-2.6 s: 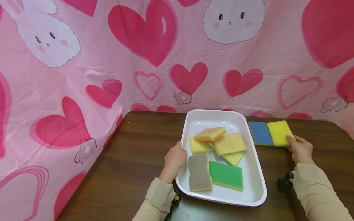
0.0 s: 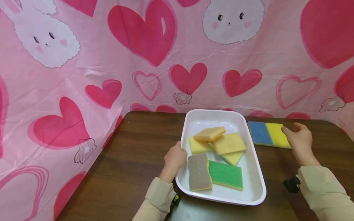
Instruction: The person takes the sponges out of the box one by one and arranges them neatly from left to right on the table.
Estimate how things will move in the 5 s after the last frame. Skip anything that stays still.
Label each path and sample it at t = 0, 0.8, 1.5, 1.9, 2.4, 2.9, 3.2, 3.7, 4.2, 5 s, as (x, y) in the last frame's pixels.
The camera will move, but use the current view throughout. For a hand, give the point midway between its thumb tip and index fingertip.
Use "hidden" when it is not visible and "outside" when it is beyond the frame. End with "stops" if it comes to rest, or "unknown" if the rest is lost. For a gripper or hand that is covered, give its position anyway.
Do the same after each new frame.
green-topped sponge: (225, 174) (225, 174) (225, 176) (225, 176) (225, 175) (224, 175) (224, 176) (226, 177) (227, 175) (234, 154)
right hand: (293, 126) (239, 157) (230, 176) (231, 176) (232, 176) (232, 178) (233, 177) (237, 176) (241, 176) (250, 159)

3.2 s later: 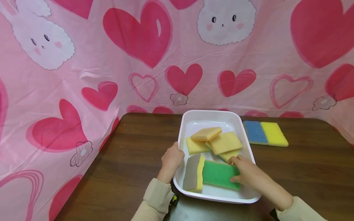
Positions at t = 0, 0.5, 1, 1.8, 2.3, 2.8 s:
green-topped sponge: (221, 175) (223, 175) (224, 173) (230, 153) (253, 130) (285, 118)
right hand: (230, 176) (234, 174) (237, 174) (246, 157) (267, 139) (300, 124)

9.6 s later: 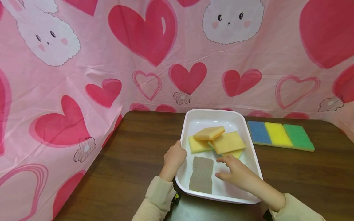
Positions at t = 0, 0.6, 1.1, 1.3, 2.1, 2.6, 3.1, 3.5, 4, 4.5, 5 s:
gray-topped sponge: (202, 174) (202, 174) (201, 175) (202, 174) (201, 175) (201, 175) (200, 174) (201, 173) (209, 164) (229, 151) (252, 142)
right hand: (216, 171) (211, 177) (210, 176) (210, 175) (210, 174) (210, 173) (210, 170) (210, 167) (215, 163) (238, 147) (264, 139)

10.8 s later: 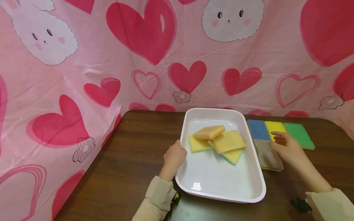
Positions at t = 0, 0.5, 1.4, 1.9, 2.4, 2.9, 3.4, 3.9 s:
right hand: (274, 138) (248, 140) (230, 149) (228, 149) (228, 150) (227, 149) stops

